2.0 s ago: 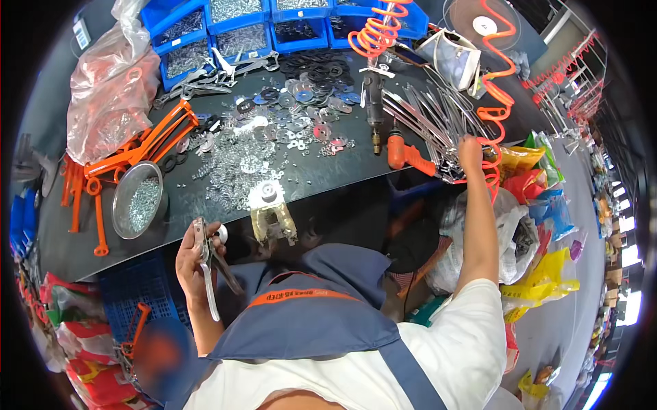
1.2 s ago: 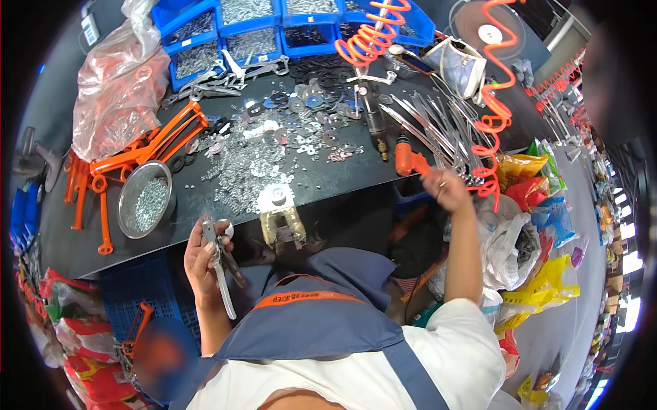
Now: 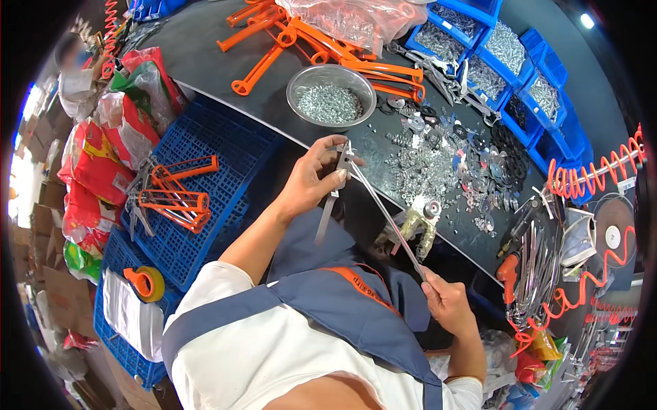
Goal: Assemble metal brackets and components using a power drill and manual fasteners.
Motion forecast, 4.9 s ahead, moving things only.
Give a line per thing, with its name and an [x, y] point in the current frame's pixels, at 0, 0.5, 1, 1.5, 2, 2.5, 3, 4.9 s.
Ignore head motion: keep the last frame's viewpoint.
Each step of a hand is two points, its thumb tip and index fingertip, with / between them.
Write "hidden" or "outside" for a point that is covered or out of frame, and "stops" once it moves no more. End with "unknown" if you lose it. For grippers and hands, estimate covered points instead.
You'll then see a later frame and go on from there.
silver metal caulking gun handle: [339, 179] [348, 167] [426, 202] [408, 231] [407, 215] [412, 224] [401, 245] [411, 260]
long metal plunger rod: [388, 218] [395, 227] [433, 220] [421, 286] [420, 271] [423, 278] [413, 285] hidden
left hand: [344, 175]/[347, 139] [350, 189]/[366, 150] [394, 231]/[437, 221] [403, 244]/[424, 220] [422, 232]/[427, 222] [426, 236]/[427, 223] [405, 266]/[409, 257] [418, 269]/[444, 255]
right hand: [422, 286]/[421, 265] [420, 291]/[424, 270] [415, 219]/[421, 207] [451, 266]/[410, 235] [464, 194]/[466, 191] [438, 244]/[439, 236] [417, 263]/[417, 247] [447, 262]/[427, 249]

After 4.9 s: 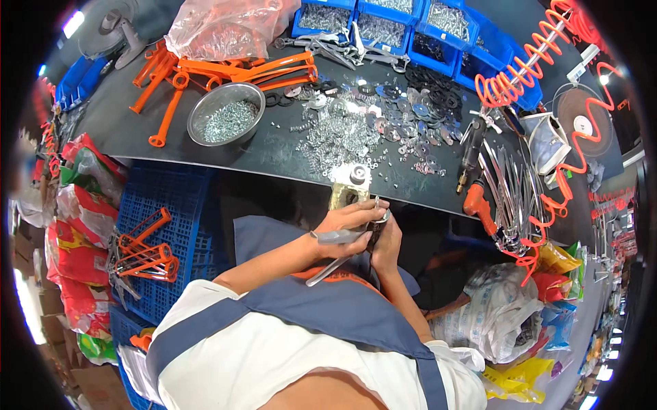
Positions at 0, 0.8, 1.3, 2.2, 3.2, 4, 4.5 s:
silver metal caulking gun handle: [354, 231] [341, 230] [333, 251] [343, 230] [342, 222] [350, 231] [350, 231]
black ring washer: hidden [393, 92] [402, 139] [362, 205] [355, 207] stops
left hand: [364, 236]/[383, 213] [361, 230]/[372, 225] [349, 254]/[361, 258] [349, 235]/[359, 212] [342, 229]/[356, 216] [232, 99]/[234, 86] [254, 73]/[257, 66]
right hand: [393, 219]/[371, 214] [394, 94]/[392, 89] [416, 143]/[412, 139] [378, 208]/[376, 199] [373, 211]/[369, 202] [307, 218]/[282, 172] [351, 180]/[324, 100]

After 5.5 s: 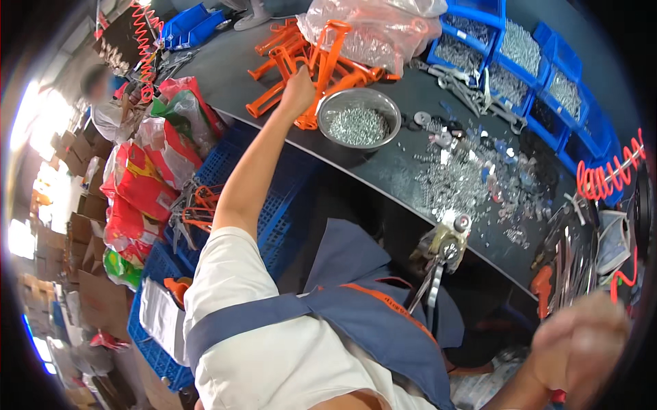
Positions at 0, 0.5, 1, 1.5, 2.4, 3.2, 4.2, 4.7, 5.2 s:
orange caulking gun frame: [326, 59] [496, 184] [477, 212] [456, 205] [467, 207] [473, 207] [455, 197] stops
round metal plate washer: hidden hidden hidden [520, 203] [453, 245] [448, 244] stops
orange pneumatic drill: [542, 284] [542, 284] [542, 284] [542, 284] [542, 284] [542, 284] [542, 284] [535, 261] [526, 302]
left hand: [300, 83]/[301, 73] [450, 239]/[464, 181] [429, 259]/[447, 232] [429, 258]/[443, 229] [431, 259]/[441, 228] [425, 251]/[440, 232] [328, 94]/[325, 102] [309, 89]/[313, 79] [368, 188]/[375, 195]
right hand: [550, 366]/[566, 279] [473, 182]/[494, 165] [460, 236]/[488, 198] [516, 203]/[519, 201] [450, 260]/[451, 251] [443, 266]/[445, 253] [516, 264]/[519, 255] [525, 271]/[537, 265] [505, 309]/[500, 288]

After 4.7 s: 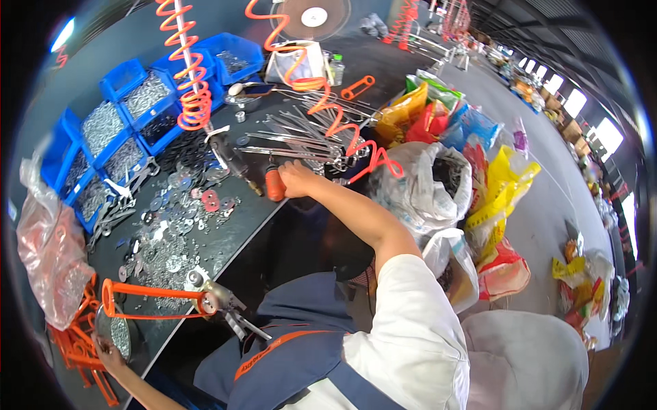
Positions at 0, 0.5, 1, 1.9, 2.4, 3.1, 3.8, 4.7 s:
orange caulking gun frame: [154, 300] [154, 300] [154, 300] [154, 300] [202, 275] [173, 272] stops
orange pneumatic drill: [275, 182] [256, 246] [234, 290] [246, 262] [206, 280] [236, 259] [247, 286] [248, 294]
left hand: [99, 338]/[93, 329] [164, 344]/[170, 341] [187, 342]/[189, 341] [224, 322]/[217, 316] [235, 312]/[226, 301] [206, 329]/[208, 322] [204, 333]/[212, 332] [207, 332]/[214, 333]
right hand: [286, 191]/[286, 176] [263, 267]/[247, 265] [245, 321]/[228, 311] [260, 288]/[243, 275] [223, 285]/[212, 282] [254, 286]/[226, 258] [260, 310]/[243, 297] [261, 317]/[245, 308]

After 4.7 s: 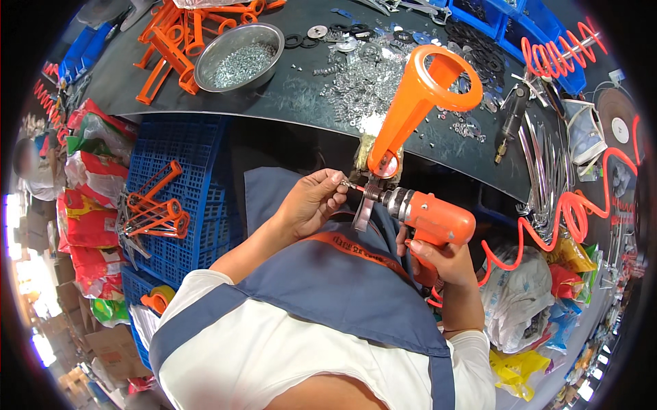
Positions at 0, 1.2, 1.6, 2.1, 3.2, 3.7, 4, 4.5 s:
silver metal caulking gun handle: [366, 205] [369, 209] [367, 206] [364, 207] [371, 206] [364, 191] [364, 191] [380, 200]
orange caulking gun frame: [413, 108] [431, 114] [426, 108] [421, 105] [437, 117] [416, 123] [416, 123] [442, 108]
orange pneumatic drill: [436, 220] [443, 180] [472, 168] [459, 184] [424, 154] [529, 182] stops
left hand: [336, 170]/[340, 178] [388, 184]/[384, 150] [390, 182]/[385, 149] [387, 177]/[386, 146] [395, 179]/[388, 149] [279, 52]/[259, 31] [356, 96]/[347, 49] [433, 150]/[423, 126]
right hand: [413, 244]/[410, 216] [440, 211]/[436, 188] [464, 214]/[461, 194] [445, 211]/[442, 183] [439, 188]/[440, 177] [529, 190]/[536, 166] [516, 174]/[525, 154] [386, 180]/[375, 174]

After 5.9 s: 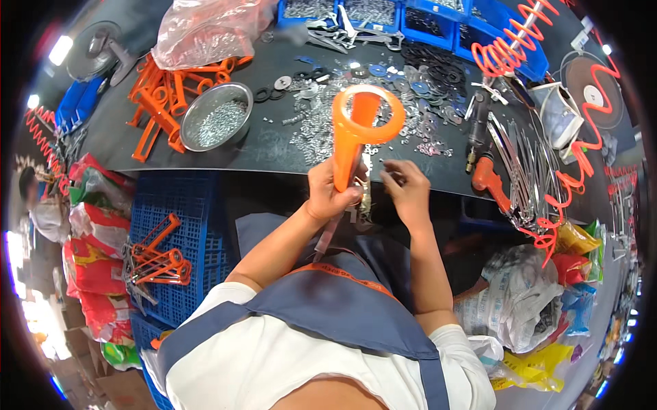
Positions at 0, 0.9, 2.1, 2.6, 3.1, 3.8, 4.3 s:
orange caulking gun frame: [356, 138] [358, 131] [355, 130] [354, 141] [356, 136] [355, 133] [364, 125]
black pneumatic screwdriver: [477, 125] [477, 125] [461, 121] [488, 152] [470, 120] [461, 123] [561, 88]
left hand: [359, 189]/[359, 165] [365, 187]/[363, 169] [363, 156]/[361, 139] [362, 159]/[364, 149] [361, 158]/[366, 143] [363, 155]/[365, 144] [371, 148]/[372, 137]
right hand: [381, 175]/[384, 167] [366, 151]/[367, 132] [457, 123]/[461, 115] [494, 159]/[469, 118] [448, 117]/[457, 102] [437, 123]/[443, 117] [529, 38]/[533, 30]

